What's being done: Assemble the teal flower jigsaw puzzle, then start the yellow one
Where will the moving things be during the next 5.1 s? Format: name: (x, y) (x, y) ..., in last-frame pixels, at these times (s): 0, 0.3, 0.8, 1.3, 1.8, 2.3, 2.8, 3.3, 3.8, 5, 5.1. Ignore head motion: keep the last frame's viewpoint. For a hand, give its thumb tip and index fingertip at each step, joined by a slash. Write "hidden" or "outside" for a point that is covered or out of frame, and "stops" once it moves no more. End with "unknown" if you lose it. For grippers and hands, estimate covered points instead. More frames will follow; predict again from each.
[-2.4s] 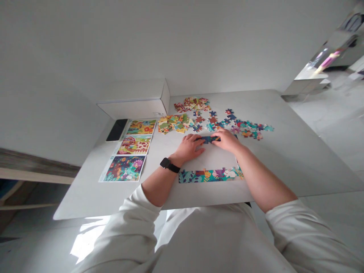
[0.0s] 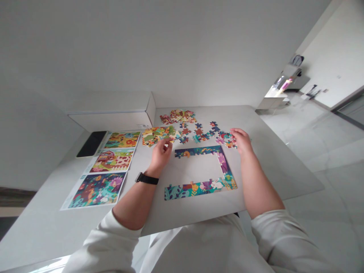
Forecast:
dark navy corner puzzle piece: (216, 129) (216, 129) (216, 129) (216, 128) (189, 148) (187, 156) (172, 147) (170, 155) (170, 155) (174, 153) (174, 153)
left hand: (171, 144)/(172, 141) (171, 144)/(172, 141) (169, 142)/(172, 140) (169, 142)/(171, 139) (180, 148)/(180, 143) (186, 159)/(189, 151) (173, 151)/(174, 145) (171, 157)/(174, 155) (171, 156)/(174, 154) (176, 157)/(178, 152) (177, 163)/(178, 150)
right hand: (230, 130)/(230, 131) (225, 132)/(223, 131) (215, 133)/(218, 130) (216, 131)/(217, 129) (192, 146)/(192, 145) (187, 154)/(186, 147) (190, 149)/(188, 144) (192, 149)/(190, 145) (191, 151)/(189, 147) (217, 129)/(214, 125) (219, 137)/(217, 132)

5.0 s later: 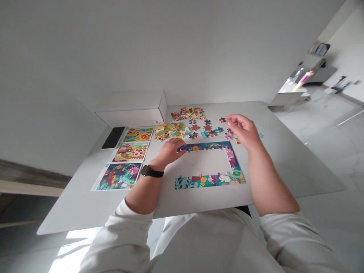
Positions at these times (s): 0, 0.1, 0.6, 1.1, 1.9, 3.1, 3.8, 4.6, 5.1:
left hand: (186, 151)/(187, 146) (187, 156)/(187, 145) (183, 180)/(185, 151) (187, 178)/(189, 151) (190, 160)/(190, 146) (188, 158)/(188, 147) stops
right hand: (225, 123)/(223, 120) (228, 132)/(226, 127) (233, 174)/(224, 153) (236, 173)/(226, 152) (236, 142)/(237, 136) (243, 139)/(242, 136) (268, 134)/(265, 128) (252, 135)/(250, 131) (250, 137)/(245, 134)

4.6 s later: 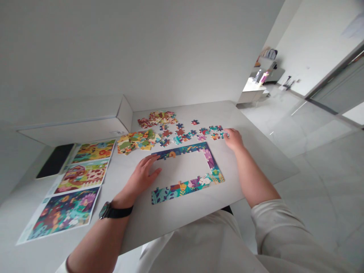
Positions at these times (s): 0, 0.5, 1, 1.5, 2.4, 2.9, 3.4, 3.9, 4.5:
purple edge puzzle piece: (219, 128) (219, 128) (219, 128) (225, 126) (159, 165) (157, 165) (159, 164) (152, 165) (155, 165)
left hand: (160, 168)/(160, 157) (159, 168)/(160, 156) (150, 164)/(153, 153) (150, 164)/(149, 151) (159, 165)/(158, 161) (157, 164)/(156, 163) (162, 170)/(157, 161) (154, 168)/(153, 162) (155, 169)/(157, 164)
right hand: (225, 135)/(222, 130) (223, 137)/(219, 135) (224, 130)/(218, 124) (223, 129)/(223, 127) (162, 166)/(167, 161) (163, 163)/(167, 160) (164, 164)/(168, 160) (167, 161)/(169, 157) (168, 162)/(167, 160)

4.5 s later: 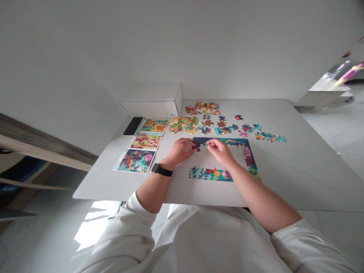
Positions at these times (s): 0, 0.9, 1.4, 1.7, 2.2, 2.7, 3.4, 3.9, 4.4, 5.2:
left hand: (195, 150)/(196, 146) (193, 150)/(199, 149) (190, 147)/(196, 143) (194, 149)/(198, 144) (194, 149)/(199, 145) (195, 149)/(198, 145) (194, 149)/(196, 142) (194, 149)/(197, 144) (197, 153)/(199, 144) (198, 172)/(201, 148)
right hand: (208, 147)/(206, 145) (208, 147)/(206, 146) (210, 145)/(208, 143) (209, 146)/(208, 144) (212, 143)/(211, 141) (225, 134)/(223, 132) (252, 160)/(248, 152) (249, 163)/(243, 153) (250, 160)/(244, 150) (251, 171)/(243, 153)

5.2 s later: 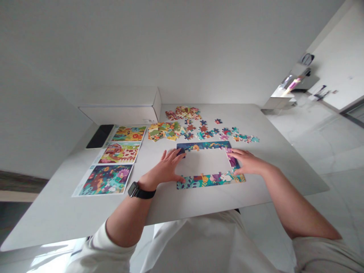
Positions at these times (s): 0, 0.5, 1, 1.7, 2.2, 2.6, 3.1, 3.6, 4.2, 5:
left hand: (184, 181)/(186, 155) (179, 153)/(180, 148) (179, 153)/(181, 150) (183, 141)/(185, 136) (185, 137)/(186, 132) (185, 136)/(185, 133) (192, 136)/(192, 131) (193, 131)/(192, 124) (205, 127)/(205, 123) (215, 123)/(214, 121)
right hand: (235, 172)/(226, 155) (233, 144)/(232, 140) (229, 141)/(225, 141) (229, 139)/(224, 139) (227, 139)/(223, 140) (227, 139)/(223, 140) (226, 139)/(222, 140) (227, 137)/(224, 138) (246, 129)/(244, 129) (241, 129)/(238, 129)

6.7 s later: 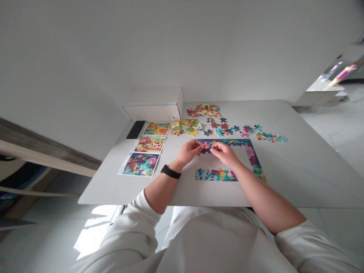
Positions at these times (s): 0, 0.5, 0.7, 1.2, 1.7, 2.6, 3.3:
navy puzzle piece with red flower: (206, 147) (207, 146) (207, 146) (206, 147) (200, 154) stops
left hand: (206, 146)/(202, 147) (205, 151)/(202, 143) (205, 155)/(206, 145) (202, 154)/(205, 149) (197, 160)/(201, 155) (197, 160)/(200, 157) (197, 157)/(201, 154)
right hand: (210, 150)/(211, 151) (211, 148)/(213, 149) (211, 148)/(213, 149) (211, 149)/(211, 150) (210, 152)/(209, 151) (209, 155)/(206, 155) (206, 162)/(201, 161)

